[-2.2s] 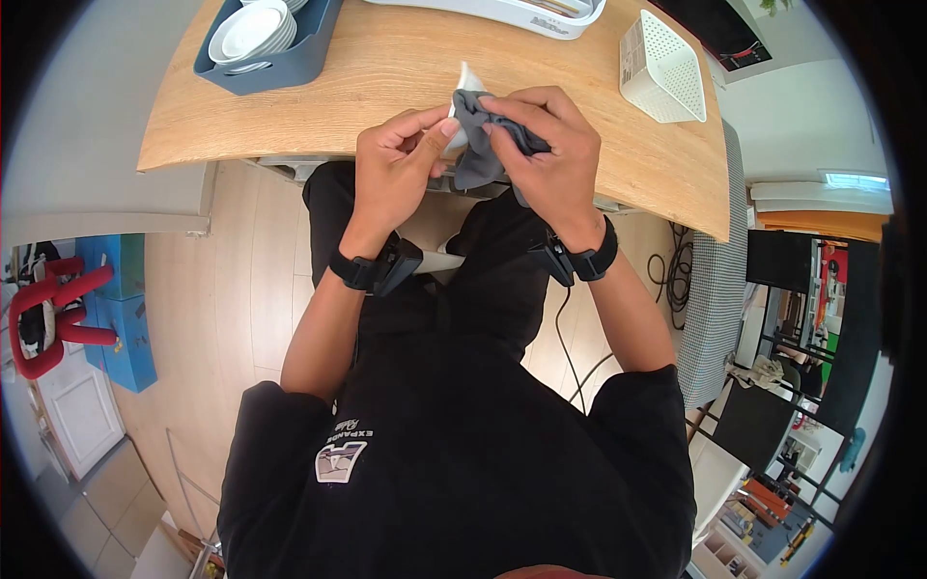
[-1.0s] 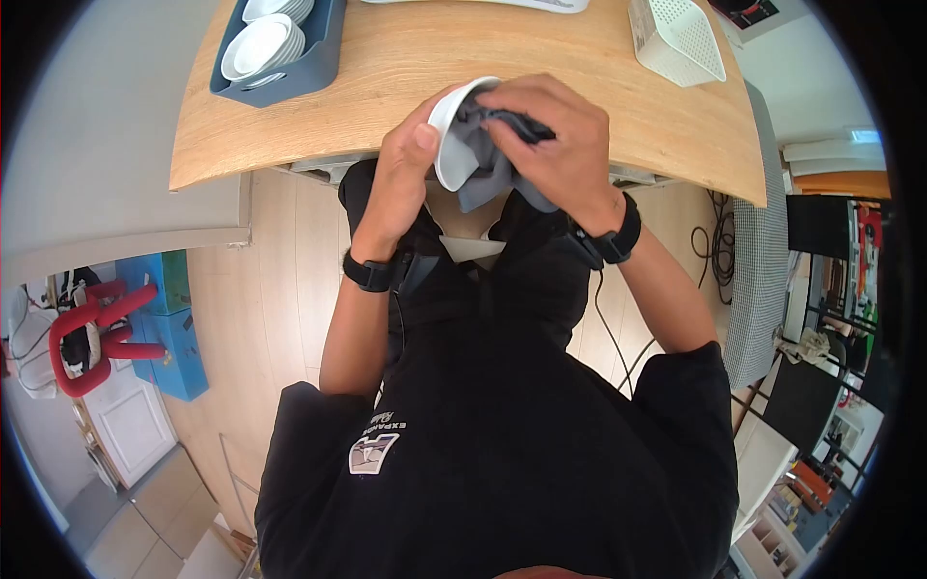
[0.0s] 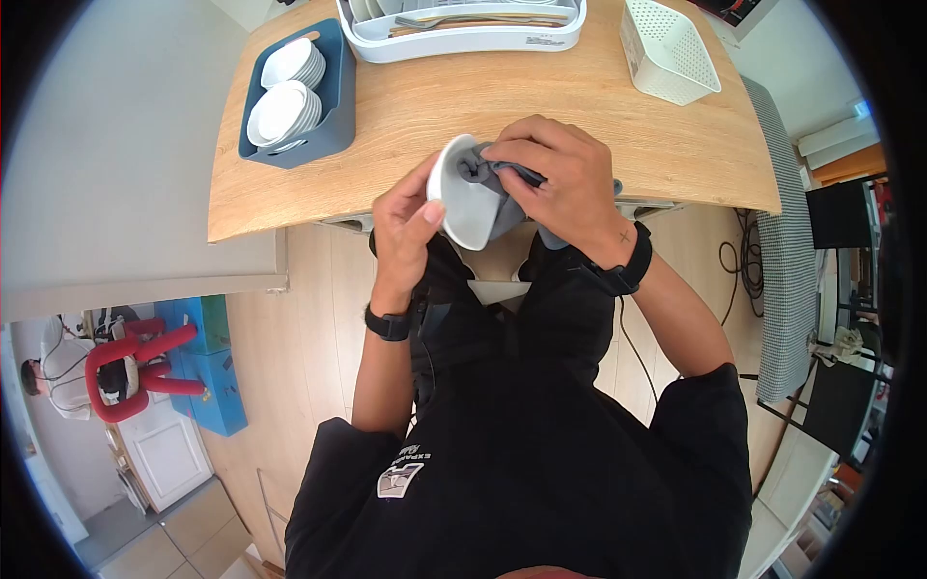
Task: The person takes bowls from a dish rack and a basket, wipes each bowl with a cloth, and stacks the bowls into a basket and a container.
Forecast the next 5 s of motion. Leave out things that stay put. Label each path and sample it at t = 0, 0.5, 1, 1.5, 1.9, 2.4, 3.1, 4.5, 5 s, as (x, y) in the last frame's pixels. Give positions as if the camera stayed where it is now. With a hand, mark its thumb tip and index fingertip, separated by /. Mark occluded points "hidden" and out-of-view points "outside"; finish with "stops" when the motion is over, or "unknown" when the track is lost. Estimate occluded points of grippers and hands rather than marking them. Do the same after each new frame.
gray cloth: (495, 184) (502, 226) (501, 210) (509, 201) (537, 195) (712, 137) (699, 149) stops
small white square bowl: (463, 191) (469, 177) (433, 189) (461, 210) (424, 189) (390, 192) (292, 149) (285, 58) (289, 56)
left hand: (447, 202)/(453, 151) (467, 209)/(450, 139) (416, 209)/(406, 138) (481, 238)/(462, 158) (395, 202)/(409, 146) (383, 195)/(385, 161) (265, 140)/(282, 124) (258, 64)/(254, 66) (274, 58)/(266, 66)
right hand: (507, 165)/(494, 157) (499, 193)/(480, 179) (506, 187)/(489, 178) (513, 178)/(498, 165) (547, 166)/(536, 146) (766, 123)/(777, 117) (686, 138)/(693, 128) stops

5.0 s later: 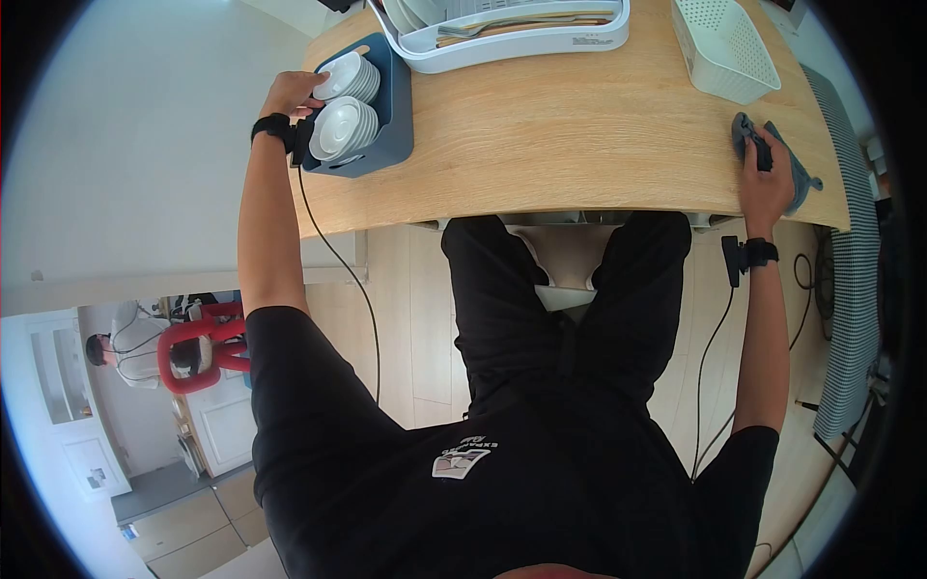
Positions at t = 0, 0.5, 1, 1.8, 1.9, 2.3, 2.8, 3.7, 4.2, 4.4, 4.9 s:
left hand: (327, 75)/(322, 82) (333, 68)/(324, 77) (343, 90)/(343, 85) (449, 11)/(439, 1) (490, 9)/outside outside outside (602, 42)/(604, 49) outside outside outside

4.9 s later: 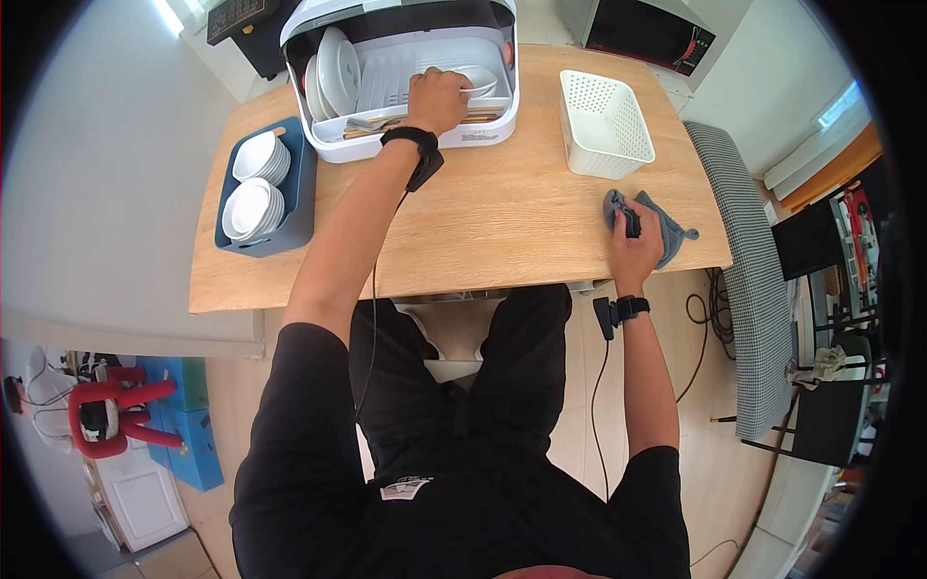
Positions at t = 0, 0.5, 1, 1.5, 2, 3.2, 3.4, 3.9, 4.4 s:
gray cloth: (643, 223) (646, 226) (642, 221) (532, 207) (427, 280) (418, 307) (420, 310) (443, 294) (425, 333)
small white square bowl: (475, 80) (471, 99) (378, 247) (379, 276) (377, 283) (363, 263) (377, 275) (398, 321) (358, 289)
left hand: (465, 96)/(467, 89) (467, 120)/(467, 115) (349, 256)/(391, 218) (368, 286)/(401, 253) (365, 286)/(393, 258) (372, 279)/(340, 234) (389, 292)/(361, 240) (401, 358)/(400, 275) (372, 316)/(353, 240)
right hand: (622, 212)/(630, 203) (623, 216)/(629, 205) (622, 215)/(630, 202) (547, 188)/(557, 169) (429, 263)/(419, 242) (429, 298)/(420, 279) (431, 302)/(416, 284) (441, 279)/(427, 259) (426, 304)/(418, 291)

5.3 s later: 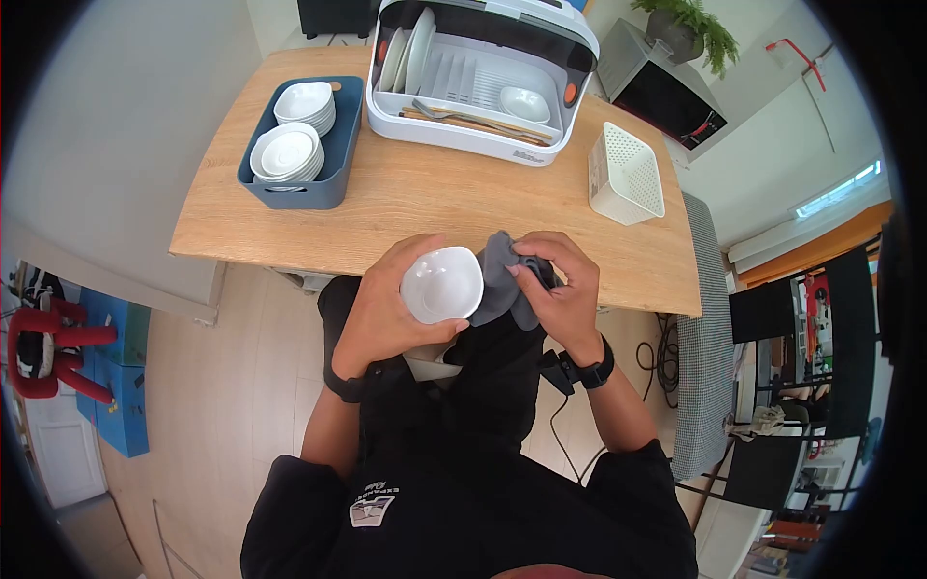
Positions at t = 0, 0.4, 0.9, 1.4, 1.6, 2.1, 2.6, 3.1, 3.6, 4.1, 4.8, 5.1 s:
gray cloth: (508, 279) (493, 293) (493, 308) (496, 311) (493, 319) (496, 311) (515, 304) (488, 323) (515, 279) (494, 322) (501, 298) (501, 308)
small white square bowl: (442, 285) (449, 289) (456, 276) (461, 274) (466, 278) (459, 282) (475, 300) (456, 268) (468, 295) (459, 259) (420, 259) (443, 274)
left hand: (459, 325)/(442, 241) (461, 323)/(446, 220) (477, 323)/(447, 222) (480, 324)/(464, 231) (482, 325)/(468, 238) (478, 330)/(468, 241) (485, 339)/(482, 253) (476, 318)/(456, 227) (471, 335)/(468, 246) (465, 296)/(444, 228) (374, 254)/(411, 230) (422, 254)/(431, 239)
right hand: (514, 267)/(516, 247) (500, 288)/(495, 266) (485, 298)/(483, 281) (488, 298)/(488, 283) (490, 304)/(486, 291) (494, 295)/(489, 282) (505, 283)/(502, 268) (494, 302)/(489, 287) (520, 267)/(521, 251) (506, 305)/(503, 291) (516, 278)/(524, 261) (502, 294)/(512, 272)

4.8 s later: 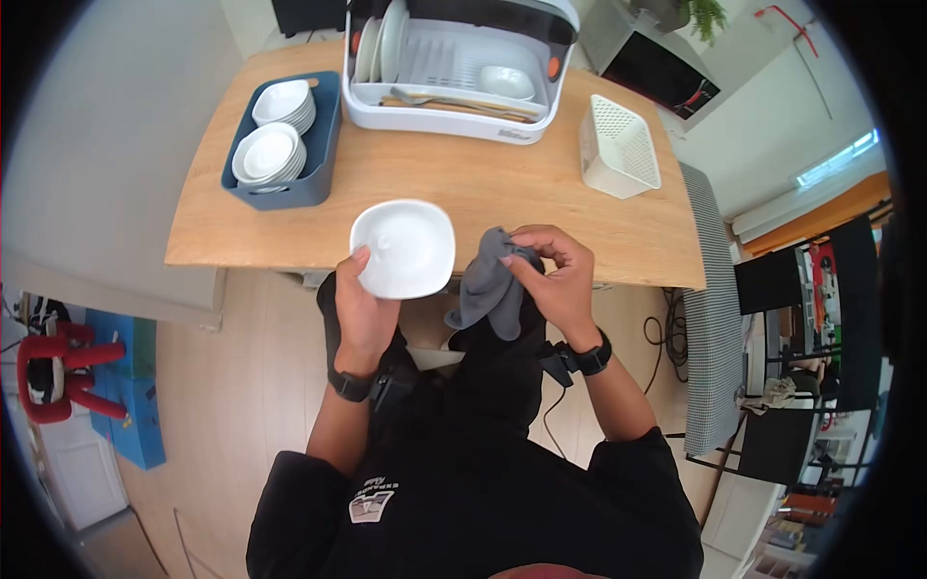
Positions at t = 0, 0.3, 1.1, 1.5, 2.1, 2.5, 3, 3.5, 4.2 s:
gray cloth: (491, 282) (491, 293) (492, 281) (463, 311) (523, 270) (689, 246) (640, 244) stops
small white square bowl: (403, 249) (430, 262) (448, 285) (421, 239) (386, 258) (286, 258) (239, 127) (284, 83) (293, 92)
left hand: (354, 248)/(393, 220) (405, 244)/(415, 227) (463, 308)/(444, 225) (446, 277)/(398, 197) (397, 268)/(375, 209) (264, 258)/(284, 216) (257, 129)/(226, 103) (305, 87)/(266, 78) (312, 103)/(274, 90)
right hand: (505, 261)/(512, 243) (492, 279)/(499, 256) (493, 262)/(498, 243) (470, 293)/(476, 271) (549, 249)/(559, 232) (711, 242)/(721, 237) (623, 237)/(629, 226) (620, 231)/(625, 219) (622, 229)/(628, 219)

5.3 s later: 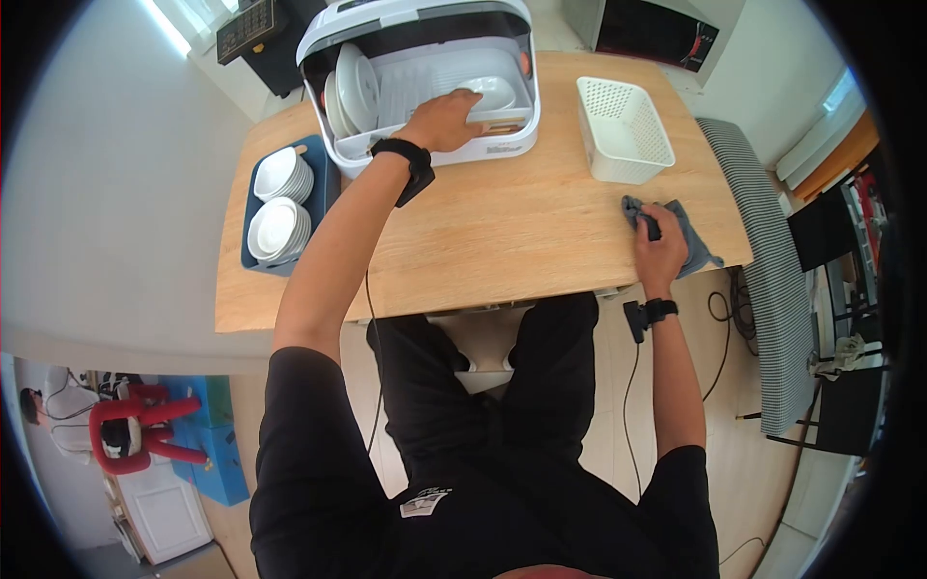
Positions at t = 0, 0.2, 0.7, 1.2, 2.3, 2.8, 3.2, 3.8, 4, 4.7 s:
gray cloth: (668, 230) (667, 230) (669, 231) (665, 229) (476, 265) (504, 272) (494, 300) (470, 331) (486, 318) (488, 316)
small white square bowl: (490, 93) (490, 93) (478, 94) (487, 100) (473, 294) (460, 294) (423, 264) (448, 284) (448, 320) (449, 298)
left hand: (485, 126)/(479, 95) (482, 129)/(476, 113) (467, 112)/(472, 108) (471, 109)/(468, 105) (465, 315)/(469, 295) (428, 317)/(439, 293) (411, 297)/(419, 273) (431, 307)/(433, 294) (429, 317)/(437, 309) (431, 311)/(438, 296)
right hand: (645, 222)/(649, 209) (643, 221)/(647, 208) (642, 221)/(647, 209) (642, 222)/(646, 207) (496, 267)/(476, 257) (504, 257)/(491, 240) (499, 289)/(488, 273) (481, 308)/(463, 303) (490, 290)/(474, 282) (498, 296)/(483, 285)

